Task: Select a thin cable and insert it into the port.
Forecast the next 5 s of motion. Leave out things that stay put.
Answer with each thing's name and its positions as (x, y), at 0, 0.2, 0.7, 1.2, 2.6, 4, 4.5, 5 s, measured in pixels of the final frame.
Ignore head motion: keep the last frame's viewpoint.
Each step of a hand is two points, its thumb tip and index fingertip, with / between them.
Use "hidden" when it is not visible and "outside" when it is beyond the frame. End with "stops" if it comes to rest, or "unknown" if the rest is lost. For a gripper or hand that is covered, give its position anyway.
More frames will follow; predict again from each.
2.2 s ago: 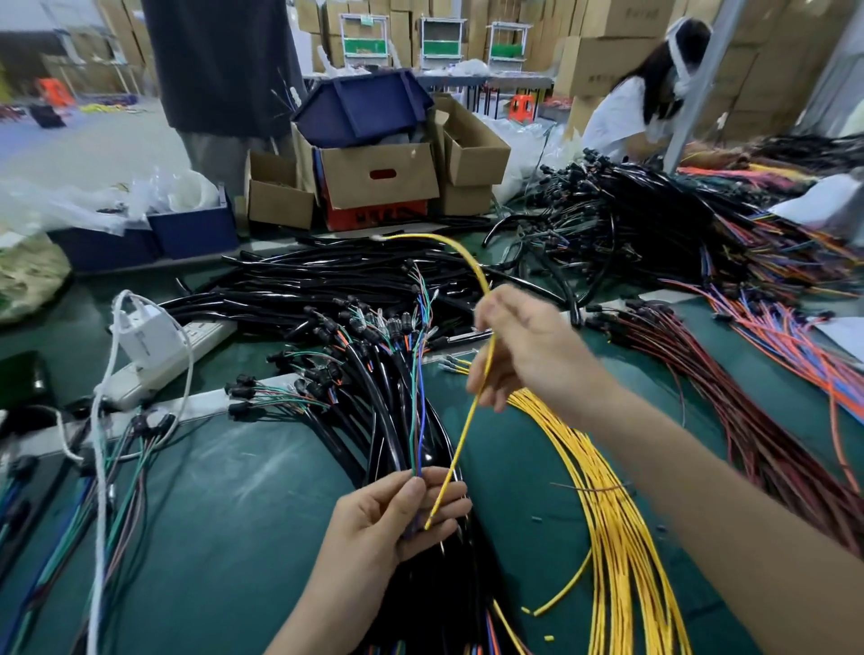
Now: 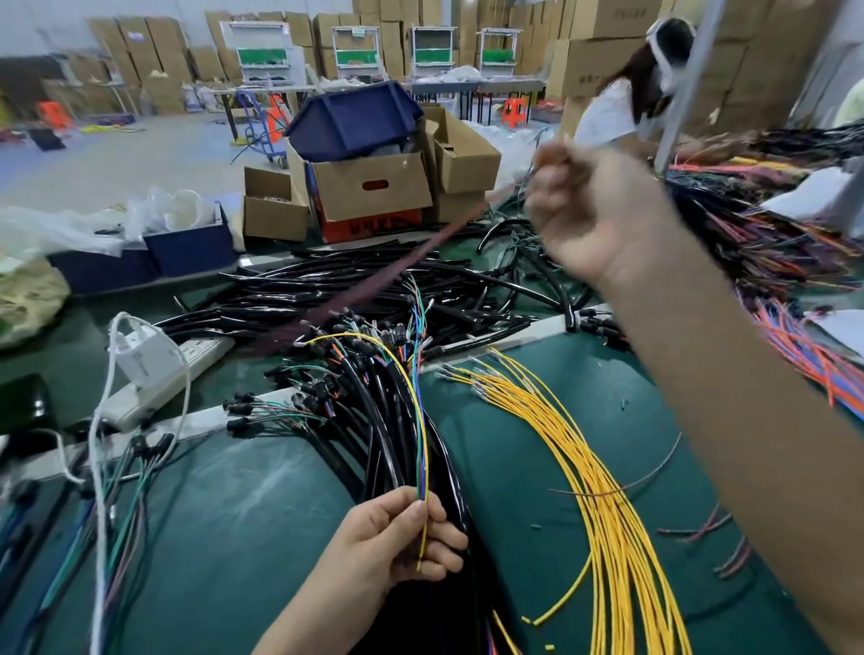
blue and green wire bundle: (419, 405) (413, 405) (417, 413) (415, 413) (421, 403) (414, 406) (415, 403) (444, 389)
yellow wire: (410, 389) (402, 391) (406, 391) (407, 392) (416, 382) (400, 370) (402, 370) (441, 365)
red and black wire pair: (405, 263) (463, 438) (429, 415) (441, 370) (457, 401) (436, 404) (445, 400) (476, 380)
orange and blue wire pair: hidden hidden hidden hidden (841, 414) (460, 443) (455, 413) (511, 388)
left hand: (427, 508)/(440, 521) (425, 503)/(438, 515) (427, 508)/(459, 499) (422, 513)/(453, 519) (431, 525)/(454, 536) (437, 520)/(454, 538) (436, 505)/(444, 529) (365, 451)/(352, 490)
right hand: (561, 151)/(559, 146) (451, 309)/(443, 312) (440, 290)/(419, 290) (442, 274)/(426, 272) outside (465, 359)/(471, 356) (458, 344)/(456, 350) (352, 476)/(334, 424)

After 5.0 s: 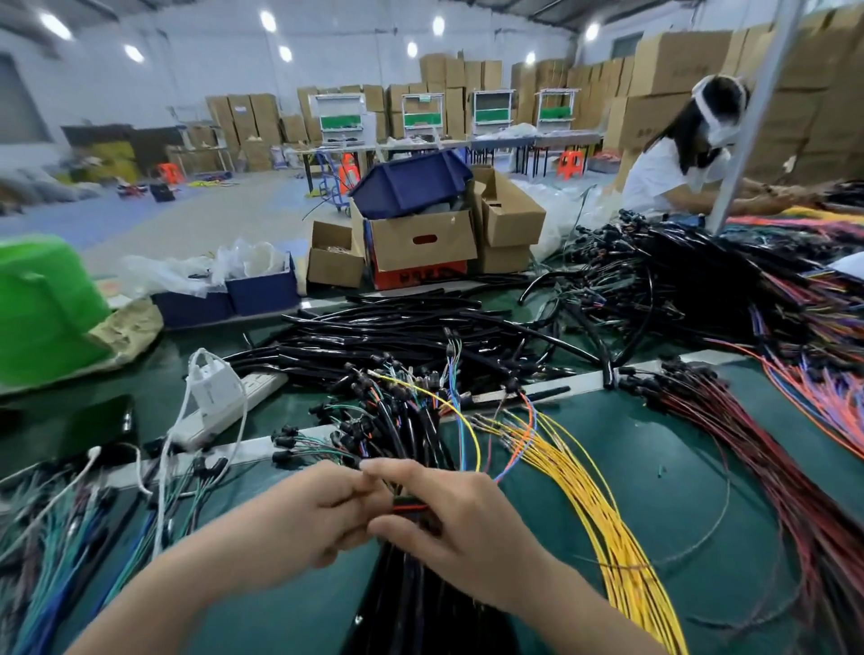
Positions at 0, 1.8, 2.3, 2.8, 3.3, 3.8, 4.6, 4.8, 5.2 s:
blue and green wire bundle: (460, 439) hidden hidden (512, 465) (499, 461) (510, 464) (487, 521) (483, 531) (460, 501)
yellow wire: (459, 416) hidden hidden (472, 409) (458, 406) (465, 410) (460, 398) (457, 402) (426, 407)
orange and blue wire pair: (524, 443) hidden hidden (550, 458) (542, 452) (552, 456) (542, 431) (532, 429) hidden
black cable sleeve: hidden hidden hidden (267, 588) (260, 599) (258, 605) (271, 607) (236, 643) outside

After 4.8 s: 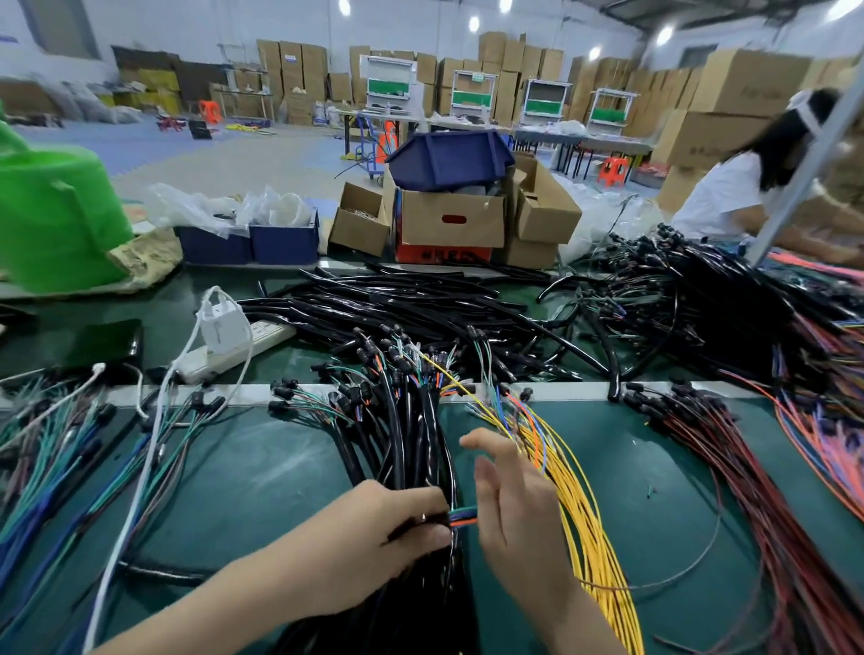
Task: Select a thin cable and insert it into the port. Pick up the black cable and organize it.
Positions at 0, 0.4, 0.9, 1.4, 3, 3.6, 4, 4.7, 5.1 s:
blue and green wire bundle: (463, 516) (445, 482) (427, 448) (447, 404) hidden (346, 544) (358, 651) hidden hidden
yellow wire: (459, 385) (428, 383) hidden hidden hidden hidden hidden hidden hidden
black cable sleeve: (203, 575) (163, 604) (65, 618) (390, 427) (158, 562) (492, 423) (408, 479) (406, 514) (406, 514)
blue and green wire bundle: hidden hidden hidden hidden hidden hidden hidden (28, 487) outside
left hand: (456, 525)/(426, 534) (446, 494)/(455, 522) (405, 464)/(405, 512) (403, 431)/(406, 457) (470, 500)/(434, 528) unknown
right hand: (479, 454)/(460, 435) (418, 457)/(401, 388) (409, 378)/(426, 379) (467, 341)/(457, 370) (412, 565)/(440, 461) (611, 367)/(600, 342) (429, 384)/(408, 343) (355, 448)/(369, 409) (298, 442)/(303, 469)

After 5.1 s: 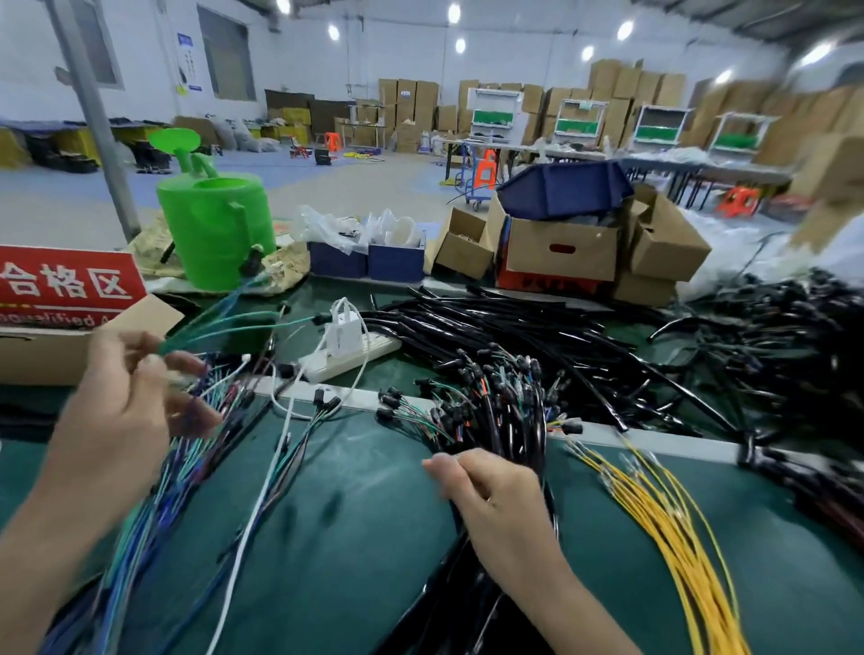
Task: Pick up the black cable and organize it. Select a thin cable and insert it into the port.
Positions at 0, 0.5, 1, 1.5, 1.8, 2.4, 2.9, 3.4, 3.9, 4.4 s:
blue and green wire bundle: (189, 338) (481, 484) (479, 524) (501, 503) (518, 425) (543, 446) (543, 448) (538, 456) (543, 466) (553, 459)
yellow wire: hidden hidden hidden hidden hidden hidden (744, 588) (708, 426) (590, 424) (551, 473)
left hand: (155, 344)/(182, 351) (384, 550)/(422, 534) (346, 608)/(358, 632) (401, 558)/(424, 573) (378, 543)/(402, 561) (526, 532)/(554, 512) (513, 532)/(533, 543) (518, 533)/(530, 559) (523, 541)/(543, 559) (525, 560)/(545, 577)
right hand: (429, 453)/(425, 479) (540, 428)/(514, 454) (571, 461)/(570, 500) (597, 443)/(598, 455) (662, 307)/(651, 319) (742, 602)/(765, 614) (724, 573)/(750, 582) (724, 368)/(710, 381) (589, 384)/(581, 401) (829, 500)/(832, 503)

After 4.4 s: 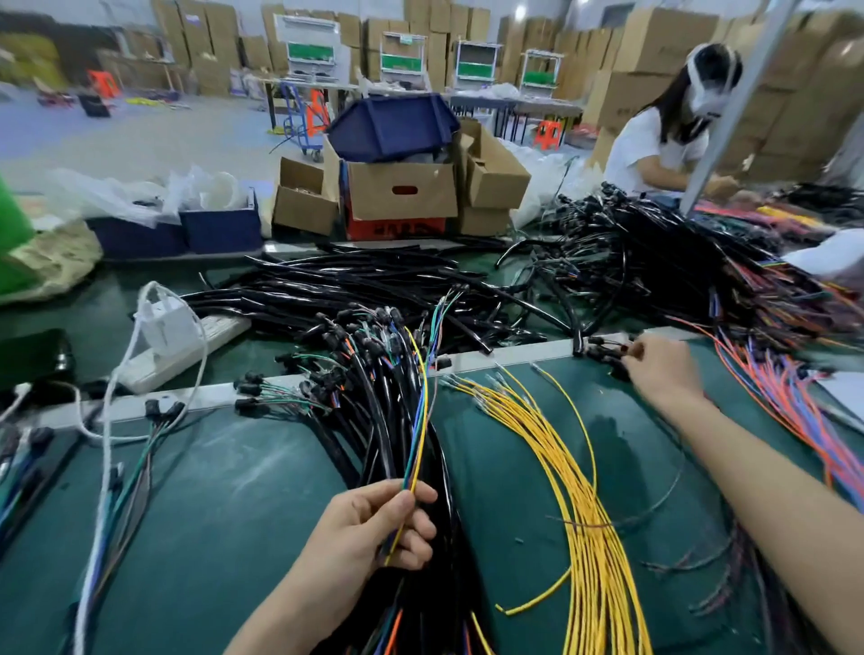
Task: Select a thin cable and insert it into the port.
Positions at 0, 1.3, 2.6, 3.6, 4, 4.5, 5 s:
yellow wire: (424, 412) (414, 422) (414, 402) (416, 391) stops
red and black wire pair: hidden (634, 150) (433, 390) (443, 405) stops
left hand: (415, 499)/(436, 506) (410, 489)/(426, 498) (409, 490)/(439, 490) (405, 492)/(421, 497) stops
right hand: (628, 363)/(630, 365) (655, 119)/(628, 146) (436, 325)/(437, 339) (799, 421)/(801, 428) (804, 425)/(809, 419) (798, 392)/(825, 402) (770, 291)/(757, 288)

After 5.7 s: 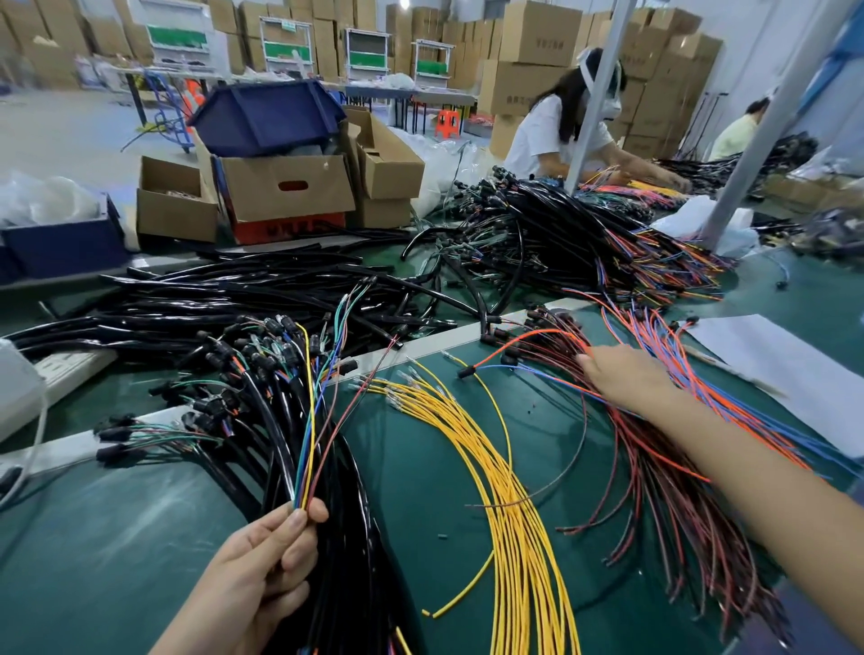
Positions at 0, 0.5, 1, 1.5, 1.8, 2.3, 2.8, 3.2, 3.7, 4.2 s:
blue and green wire bundle: (312, 419) (311, 420) (311, 421) (310, 417) (311, 415) (303, 425) (315, 413) (321, 414) (355, 397) (371, 409)
yellow wire: (312, 409) (311, 410) (312, 414) (311, 408) (307, 401) (303, 402) (317, 420) (319, 414) (336, 410) (360, 412)
red and black wire pair: (344, 416) (346, 415) (344, 417) (343, 414) (341, 412) (335, 417) (345, 431) (356, 421) (387, 432) (403, 430)
orange and blue wire pair: (594, 371) (597, 390) (623, 374) (568, 187) (375, 367) (374, 406) (363, 391) (379, 409) (422, 435) (433, 445)
orange and blue wire pair: hidden hidden (642, 394) (593, 409) stops
left hand: (305, 517)/(331, 516) (307, 520)/(337, 516) (307, 515)/(335, 517) (310, 515)/(327, 517) (313, 516)/(331, 518) (306, 514)/(339, 511) (315, 519)/(350, 509) (303, 521)/(331, 535) (278, 514)/(290, 531) (189, 497)/(214, 478)
right hand: (582, 353)/(596, 365) (567, 395)/(590, 392) (586, 371)/(599, 376) (592, 109)/(597, 117) (373, 343)/(385, 327) (373, 387)/(366, 370) (362, 379)/(356, 367) (379, 332)/(406, 298) (228, 550)/(213, 482) (276, 496)/(255, 458)

